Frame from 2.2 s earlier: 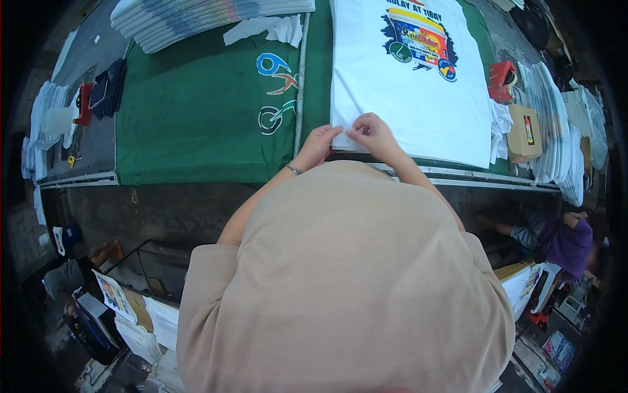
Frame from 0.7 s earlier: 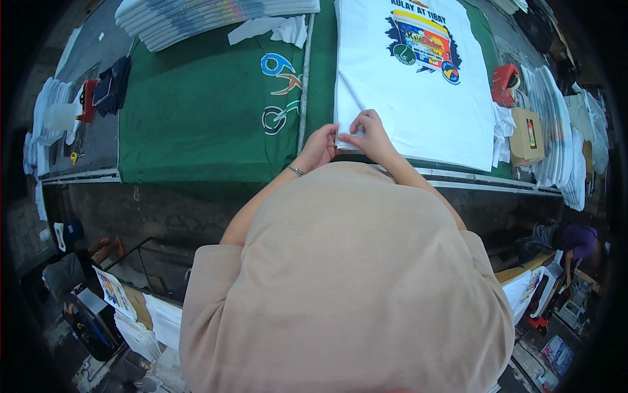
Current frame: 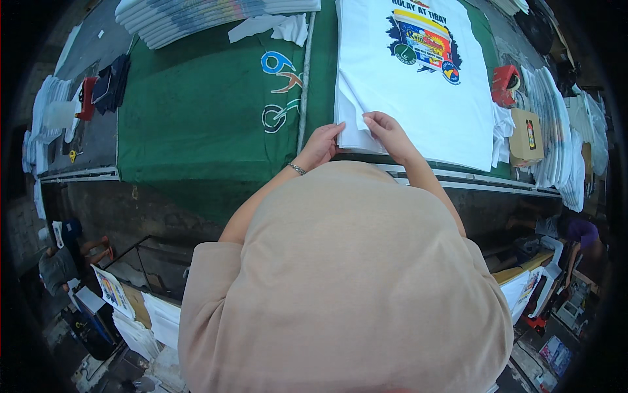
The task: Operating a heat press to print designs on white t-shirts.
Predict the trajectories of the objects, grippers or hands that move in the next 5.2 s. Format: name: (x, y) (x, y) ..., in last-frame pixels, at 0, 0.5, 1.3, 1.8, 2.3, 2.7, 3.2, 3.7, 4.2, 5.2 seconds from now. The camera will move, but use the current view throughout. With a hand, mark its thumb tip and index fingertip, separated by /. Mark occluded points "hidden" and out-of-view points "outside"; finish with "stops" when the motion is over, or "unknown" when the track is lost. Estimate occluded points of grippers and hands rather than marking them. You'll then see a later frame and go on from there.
right hand: (367, 119)/(364, 122) (354, 131)/(363, 125) (376, 122)/(382, 115) (355, 129)/(359, 128) (388, 113)/(389, 114) (354, 132)/(359, 128) (375, 121)/(381, 117) (366, 125)/(367, 124) (354, 135)/(354, 130) (360, 135)/(370, 128)

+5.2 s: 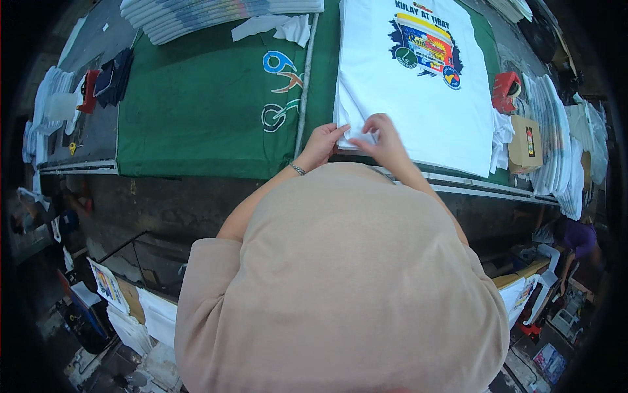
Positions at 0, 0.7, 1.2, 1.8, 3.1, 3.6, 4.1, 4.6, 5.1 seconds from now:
right hand: (358, 137)/(368, 131) (352, 138)/(353, 131) (385, 121)/(385, 117) (358, 131)/(356, 128) (347, 139)/(358, 133) (382, 122)/(384, 120) (351, 133)/(355, 130) (365, 130)/(371, 125) (373, 125)/(375, 123)

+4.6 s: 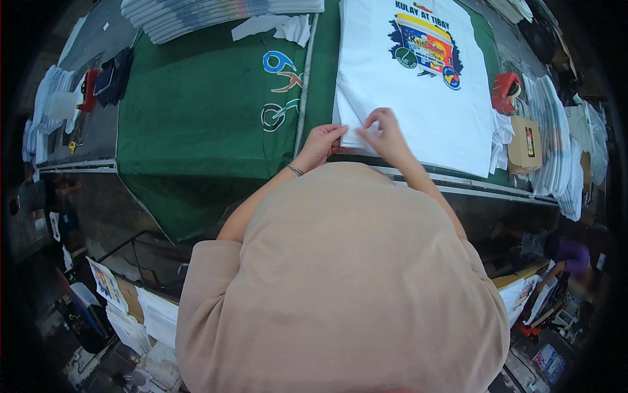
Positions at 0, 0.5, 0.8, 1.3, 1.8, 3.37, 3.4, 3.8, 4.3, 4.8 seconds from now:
bunch of printed white shirts: (416, 84) (415, 83) (416, 83) (416, 84) (417, 84) (419, 83) (421, 84) (427, 80) (424, 83) (442, 74)
left hand: (345, 127)/(349, 133) (344, 127)/(347, 134) (343, 126)/(347, 132) (345, 128)/(347, 133) (342, 124)/(347, 130) (355, 105)/(358, 120) (354, 102)/(357, 118) (357, 126)/(354, 124) (340, 119)/(342, 123) (382, 76)/(381, 76)
right hand: (365, 129)/(371, 125) (373, 125)/(375, 123) (354, 132)/(363, 128) (366, 126)/(366, 125) (350, 136)/(356, 133) (367, 130)/(370, 130) (358, 143)/(360, 142) (389, 130)/(398, 128) (368, 168)/(362, 163) (481, 150)/(469, 141)

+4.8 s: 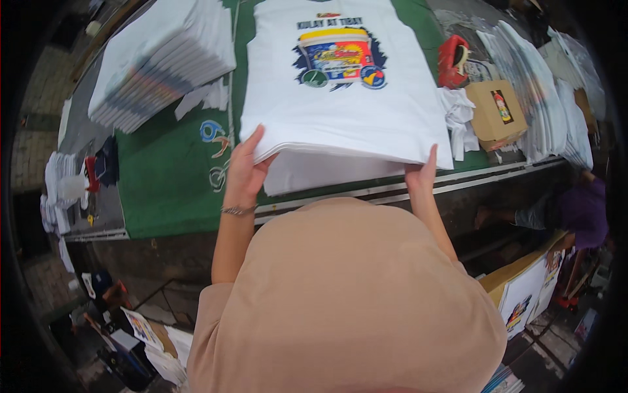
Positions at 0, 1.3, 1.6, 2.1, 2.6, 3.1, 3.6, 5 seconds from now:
bunch of printed white shirts: (341, 86) (343, 45) (346, 122) (338, 74) (335, 64) outside (93, 26) (151, 29)
left hand: (260, 129)/(267, 125) (84, 135)/(97, 116) (205, 183)/(218, 184) (249, 102)/(237, 99) (249, 94)/(250, 96) unknown
right hand: (431, 143)/(417, 137) (576, 98)/(565, 81) (487, 152)/(487, 143) (425, 87)/(434, 84) (433, 72)/(440, 72) unknown

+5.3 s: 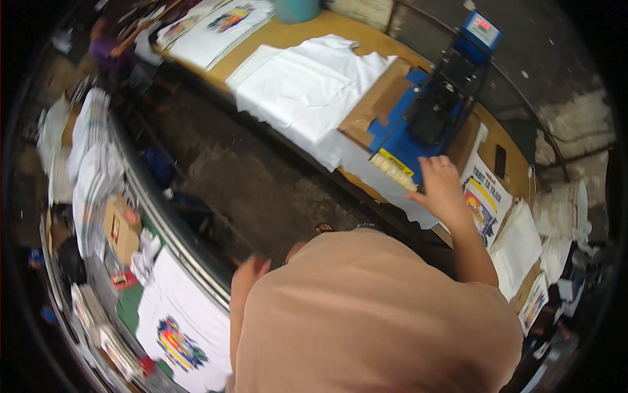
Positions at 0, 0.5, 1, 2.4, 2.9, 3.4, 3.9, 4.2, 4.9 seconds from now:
blue heat press: (417, 118) (425, 118) (433, 97) (457, 91) stops
white transfer paper sheet: hidden hidden hidden (529, 229) (516, 251) stops
printed white shirt: (378, 182) (378, 182) (378, 182) (378, 182) (378, 182) (406, 155) (350, 177) (171, 312) (166, 348)
left hand: (273, 269)/(268, 266) (388, 185)/(388, 173) (402, 176)/(409, 159) (431, 212)/(430, 209) (404, 221)/(400, 220) (311, 113)/(314, 120) (225, 156)/(236, 149) (145, 328)/(141, 313) outside
right hand: (413, 192)/(424, 161) (392, 189)/(398, 188) (417, 186)/(427, 180) (517, 263)/(516, 264) (515, 281)/(517, 289) (456, 211)/(439, 205) (506, 221)/(498, 202) (408, 64)/(362, 56) (73, 311)/(77, 311)

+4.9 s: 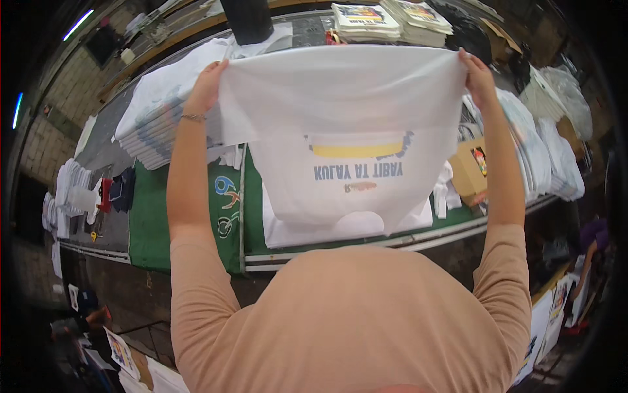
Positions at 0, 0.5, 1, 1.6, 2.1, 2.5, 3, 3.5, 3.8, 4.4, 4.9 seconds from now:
printed white shirt: (348, 133) (330, 45) (336, 135) (345, 169) (346, 170) (382, 169) (382, 169) hidden hidden hidden hidden
blank white shirt: (440, 381) (440, 381) (440, 381) (440, 381) (440, 381) (440, 381) (432, 374) (421, 372) (441, 384) outside outside
left hand: (225, 59)/(231, 61) (197, 38)/(207, 36) (247, 156)/(251, 160) (268, 225)/(262, 210) (268, 243)/(263, 220) (329, 198)/(332, 180) (447, 307)/(452, 304) (473, 352)/(474, 351) (479, 366)/(482, 364) outside outside
right hand: (464, 51)/(459, 54) (457, 35)/(451, 34) (430, 140)/(428, 141) (425, 207)/(422, 195) (427, 225)/(428, 216) (426, 311)/(430, 310) outside outside outside outside outside

